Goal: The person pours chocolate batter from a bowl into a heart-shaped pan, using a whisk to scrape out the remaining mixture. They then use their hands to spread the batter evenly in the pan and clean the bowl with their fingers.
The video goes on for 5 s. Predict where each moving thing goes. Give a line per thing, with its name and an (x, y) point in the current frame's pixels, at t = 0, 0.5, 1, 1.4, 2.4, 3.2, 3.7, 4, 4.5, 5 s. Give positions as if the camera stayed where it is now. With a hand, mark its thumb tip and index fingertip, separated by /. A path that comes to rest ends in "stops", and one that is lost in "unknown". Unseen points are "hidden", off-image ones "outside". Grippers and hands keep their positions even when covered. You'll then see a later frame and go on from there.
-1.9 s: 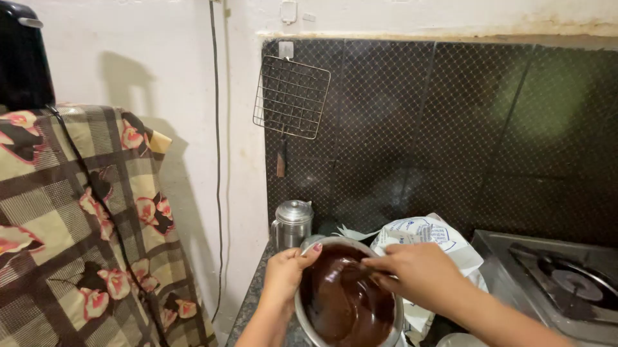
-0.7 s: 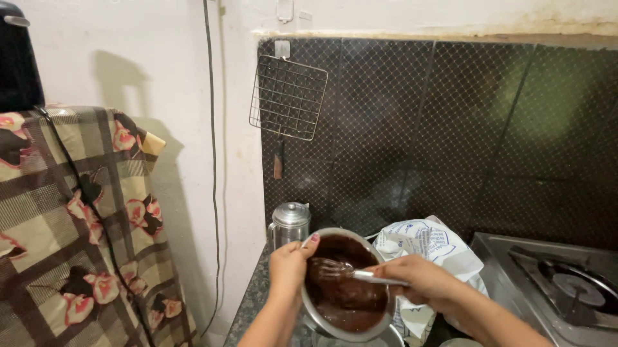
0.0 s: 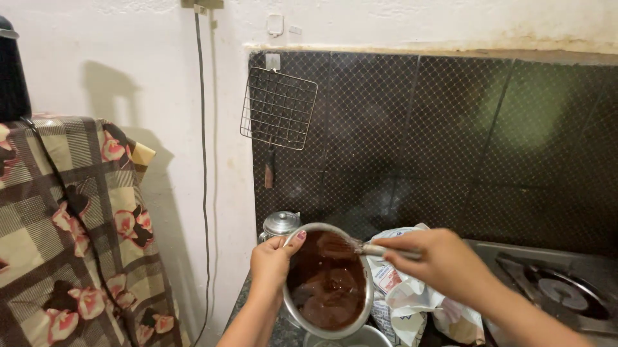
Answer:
steel mixing bowl: (326, 280) (340, 271) (358, 250) (371, 241) (367, 239) (364, 254) (365, 261) (362, 266) (371, 247) (376, 244)
small metal whisk: (365, 249) (383, 264) (400, 246) (390, 270) (391, 271) (401, 237) (379, 251) (378, 300) (383, 286) (388, 277)
left hand: (303, 232)/(298, 252) (331, 224)/(326, 218) (358, 210)/(355, 197) (376, 218)/(371, 219) (384, 238)/(366, 250) (372, 236)/(352, 247) (360, 231)/(335, 251) (358, 233)/(337, 248) (382, 253)/(364, 264) (385, 248)/(366, 258)
right hand: (384, 257)/(373, 240) (397, 279)/(385, 254) (415, 267)/(412, 241) (404, 283)/(403, 264) (404, 294)/(400, 265) (419, 264)/(406, 232) (393, 275)/(392, 245) (402, 314)/(371, 291) (399, 310)/(388, 277) (405, 291)/(395, 275)

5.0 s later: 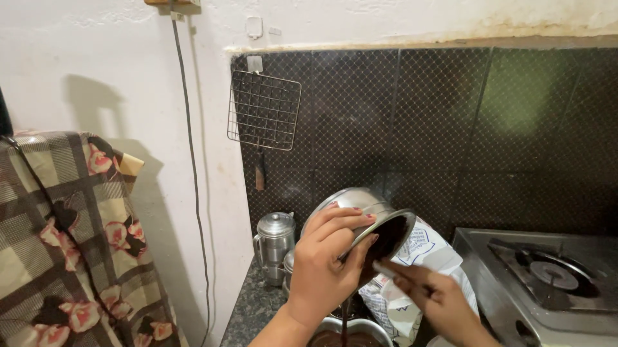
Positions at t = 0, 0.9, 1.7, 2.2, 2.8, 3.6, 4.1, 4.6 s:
steel mixing bowl: (361, 234) (347, 245) (359, 232) (364, 227) (341, 236) (326, 250) (319, 269) (316, 269)
small metal whisk: (380, 267) (345, 308) (392, 272) (380, 287) (384, 300) (383, 301) (385, 301) (378, 311)
left hand: (370, 238)/(352, 249) (354, 237)/(349, 240) (379, 254)/(378, 251) (364, 231)/(356, 238) (331, 218)/(323, 231) (318, 228)/(306, 247) (318, 243)/(311, 252) (311, 237)/(303, 252)
right hand: (398, 279)/(388, 264) (362, 330)/(351, 299) (405, 280)/(392, 262) (397, 294)/(383, 284) (410, 305)/(393, 296) (410, 307)/(391, 291) (410, 304)/(397, 295) (403, 314)/(388, 305)

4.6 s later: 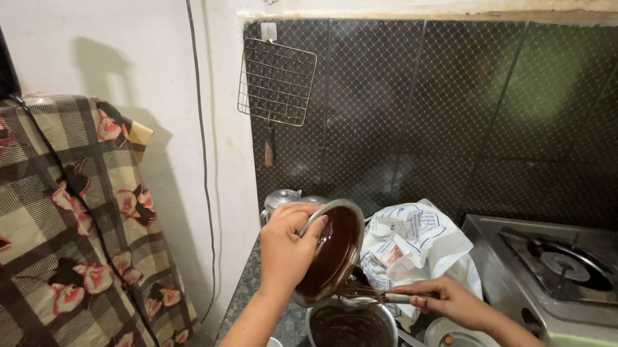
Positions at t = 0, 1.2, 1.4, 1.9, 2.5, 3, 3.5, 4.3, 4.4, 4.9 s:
steel mixing bowl: (326, 251) (316, 271) (315, 272) (307, 272) (292, 270) (326, 279) (338, 265) (353, 263) stops
small metal whisk: (384, 297) (392, 330) (395, 313) (396, 322) (396, 333) (366, 257) (349, 248) (382, 243) (389, 234) (402, 240)
left hand: (323, 218)/(314, 233) (296, 236)/(293, 232) (299, 235)/(295, 242) (282, 239)/(277, 236) (258, 241)/(259, 245) (300, 244)/(299, 251) (310, 228)/(296, 251) (344, 229)/(330, 243) (345, 228)/(338, 237) (350, 230)/(342, 235)
right hand: (410, 301)/(395, 291) (413, 345)/(401, 326) (415, 324)/(406, 310) (420, 332)/(408, 317) outside/(407, 330) (385, 268)/(377, 249) (378, 264)/(345, 238) (414, 256)/(377, 237) (422, 252)/(384, 226) (422, 261)/(399, 232)

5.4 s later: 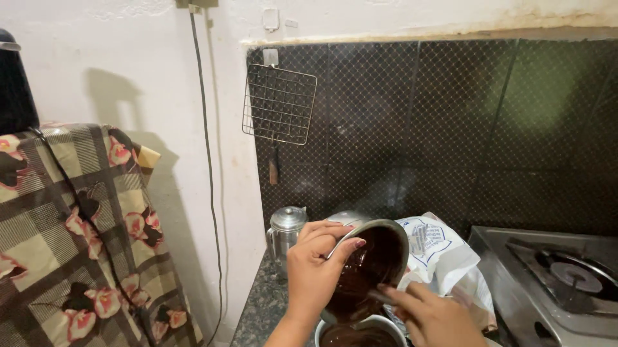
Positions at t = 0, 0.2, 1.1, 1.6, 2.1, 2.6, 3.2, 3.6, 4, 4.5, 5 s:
steel mixing bowl: (363, 270) (363, 265) (364, 250) (384, 235) (373, 240) (350, 259) (332, 272) (302, 277) (278, 298) (272, 306) (273, 306)
small metal whisk: (377, 295) (360, 304) (402, 266) (390, 288) (395, 296) (398, 314) (392, 322) (400, 325) (394, 329) (386, 317) (382, 305)
left hand: (358, 242)/(347, 248) (363, 239)/(342, 255) (373, 240)/(359, 247) (391, 235)/(365, 251) (381, 232)/(358, 248) (351, 235)/(335, 251) (316, 241)/(310, 266) (266, 252)/(268, 258) (236, 284)/(240, 285) (233, 296)/(241, 309) (303, 279)/(282, 261)
right hand: (400, 315)/(379, 280) (383, 327)/(364, 293) (423, 288)/(416, 274) (415, 293)/(397, 283) (429, 302)/(406, 292) (431, 315)/(411, 308) (421, 322)/(403, 315) (429, 325)/(412, 319) (423, 325)/(407, 324) (408, 312)/(402, 307) (391, 292)/(387, 280)

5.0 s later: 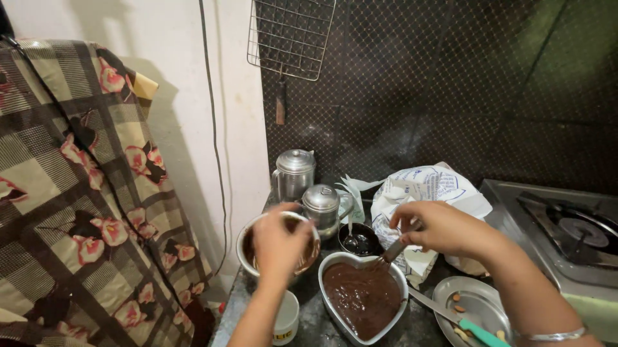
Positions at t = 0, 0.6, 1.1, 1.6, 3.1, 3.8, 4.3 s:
small metal whisk: (390, 254) (352, 233) (358, 223) (350, 234) (333, 247) (343, 247) (351, 237)
left hand: (309, 225)/(287, 207) (364, 239)/(359, 233) (376, 231)/(368, 231) (369, 239)/(362, 236) (341, 249)/(339, 241) (347, 235)/(353, 239) (367, 240)/(369, 247)
right hand: (400, 241)/(397, 230) (368, 257)/(373, 244) (380, 252)/(383, 239) (377, 262)/(375, 250) (388, 287)/(387, 287) (367, 274)/(368, 254) (374, 265)/(371, 250)

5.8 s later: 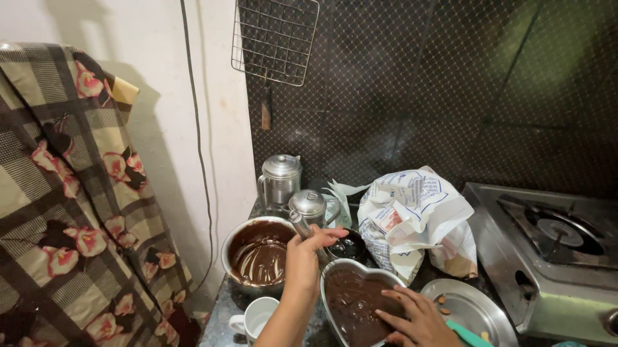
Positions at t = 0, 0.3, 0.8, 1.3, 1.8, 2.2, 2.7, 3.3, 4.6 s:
steel mixing bowl: (261, 254) (261, 254) (261, 254) (261, 254) (261, 254) (261, 254) (261, 254) (261, 254) (350, 216)
small metal whisk: (311, 239) (311, 237) (321, 250) (323, 252) (329, 242) (337, 244) (297, 222) (233, 214) (242, 190)
left hand: (327, 239)/(325, 243) (330, 241)/(326, 246) (335, 243)/(331, 244) (335, 246)/(330, 249) (345, 252)/(338, 256) (354, 259)/(350, 265) (307, 213)/(307, 213) (222, 206)/(241, 203) (294, 203)/(273, 195)
right hand: (388, 339)/(381, 314) (408, 332)/(398, 321) (393, 327)/(397, 293) (398, 297)/(396, 283) (363, 278)/(355, 263) (363, 285)/(351, 267) (375, 294)/(372, 288) (325, 257)/(332, 246) (394, 206)/(396, 196)

